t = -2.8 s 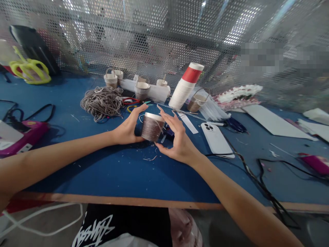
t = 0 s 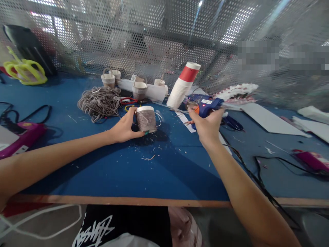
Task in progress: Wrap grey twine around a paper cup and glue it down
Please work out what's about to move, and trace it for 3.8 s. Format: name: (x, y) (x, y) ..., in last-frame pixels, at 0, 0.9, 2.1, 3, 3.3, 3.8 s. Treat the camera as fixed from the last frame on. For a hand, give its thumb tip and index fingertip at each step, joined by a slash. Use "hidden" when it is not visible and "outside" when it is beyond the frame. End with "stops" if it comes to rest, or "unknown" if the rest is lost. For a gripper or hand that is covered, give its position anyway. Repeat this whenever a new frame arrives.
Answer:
blue hot glue gun: (207, 106) (180, 119) (178, 120) (183, 119) (184, 118) (185, 117)
left hand: (144, 133)/(140, 111) (144, 133)/(147, 109) (145, 133)/(148, 109) (143, 132)/(144, 109) (143, 132)/(143, 109) (142, 132)/(141, 108)
right hand: (185, 108)/(201, 102) (164, 125)/(172, 135) (166, 127)/(173, 134) (170, 126)/(176, 132) (171, 126)/(177, 131) (172, 126)/(178, 129)

